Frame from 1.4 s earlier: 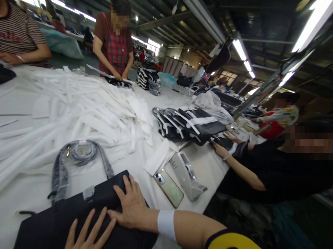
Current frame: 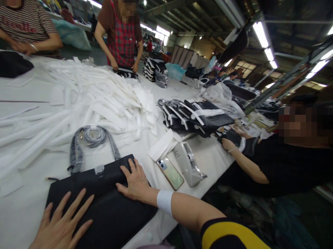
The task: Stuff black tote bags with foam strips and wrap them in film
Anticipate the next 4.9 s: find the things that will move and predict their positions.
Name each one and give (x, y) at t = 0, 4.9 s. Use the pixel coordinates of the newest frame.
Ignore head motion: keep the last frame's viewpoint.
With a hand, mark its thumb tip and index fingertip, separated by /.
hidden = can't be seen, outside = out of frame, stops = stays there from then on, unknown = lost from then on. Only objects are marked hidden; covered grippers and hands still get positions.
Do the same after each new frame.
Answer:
black tote bag: (99, 206) (110, 198)
left hand: (89, 213)/(96, 194) (103, 226)/(87, 217)
right hand: (119, 185)/(124, 165) (128, 187)/(131, 191)

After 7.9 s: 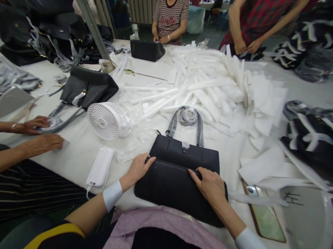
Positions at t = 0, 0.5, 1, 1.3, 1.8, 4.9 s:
black tote bag: (181, 176) (179, 179) (179, 180) (179, 180) (179, 180) (174, 178)
clear plastic film strip: (245, 199) (245, 199) (245, 199) (245, 199) (245, 199) (204, 172)
white foam strip: (261, 163) (261, 163) (261, 163) (262, 173) (313, 160) hidden
left hand: (154, 158)/(150, 161) (184, 180)/(189, 169) (189, 185)/(195, 171) (189, 185)/(194, 171) (189, 186)/(192, 171) (192, 199)/(199, 181)
right hand: (190, 171)/(197, 173) (192, 173)/(198, 175) (264, 174)/(246, 160) (266, 172)/(254, 165) (321, 171)/(327, 165) (213, 191)/(208, 179)

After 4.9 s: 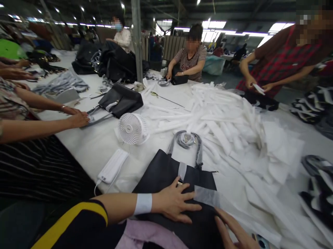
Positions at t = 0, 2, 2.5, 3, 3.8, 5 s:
clear plastic film strip: (209, 197) (224, 198) outside stops
left hand: (193, 224)/(202, 208) (172, 192)/(176, 176) (141, 175)/(147, 173) (137, 168)/(140, 170) (147, 179)/(144, 180) (190, 229)/(202, 210)
right hand: (215, 223)/(212, 208) (214, 212)/(216, 208) unknown

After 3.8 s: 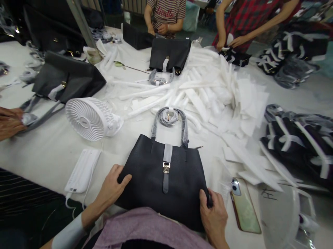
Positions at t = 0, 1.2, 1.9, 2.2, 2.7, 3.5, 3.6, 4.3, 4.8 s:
white foam strip: (255, 168) (255, 168) (255, 168) (256, 155) (224, 194) (198, 177) (197, 177) (192, 194) (189, 190)
left hand: (129, 172)/(127, 172) (180, 202)/(189, 182) (179, 200)/(187, 180) (179, 200)/(186, 180) (189, 181)/(205, 173) (197, 196)/(197, 183) (196, 202)/(195, 185) (194, 216)/(193, 192) (198, 214)/(190, 194)
right hand: (202, 192)/(205, 188) (205, 193)/(203, 195) (272, 181)/(278, 183) (252, 167)/(260, 173) (224, 193)/(218, 194) (199, 189)/(198, 195) (201, 192)/(199, 197) (204, 229)/(198, 221) (203, 212)/(196, 204)

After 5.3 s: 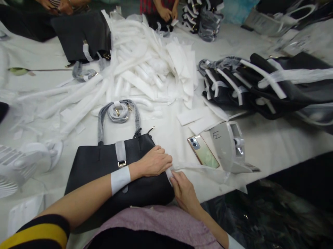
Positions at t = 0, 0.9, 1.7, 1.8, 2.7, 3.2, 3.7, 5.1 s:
black tote bag: (120, 176) (121, 181) (122, 179) (121, 178) (135, 176) (140, 174) (137, 176) (108, 177)
white foam strip: (168, 170) (168, 168) (163, 151) (163, 149) (180, 154) (180, 154) (180, 154) hidden
white foam strip: (206, 124) (206, 124) (206, 124) (206, 124) (206, 124) (206, 124) (205, 125) (68, 180)
left hand: (172, 166)/(167, 165) (165, 159)/(167, 159) (77, 187)/(73, 175) (79, 188)/(75, 177) (104, 187)/(97, 171) (103, 186)/(99, 172) (105, 186)/(98, 171) (57, 189)/(64, 195)
right hand: (174, 177)/(170, 176) (174, 152)/(170, 144) (152, 161)/(166, 145) (153, 160)/(166, 145) (210, 129)/(192, 130) (215, 117)/(218, 108) (214, 111)/(221, 108) (78, 190)/(77, 193)

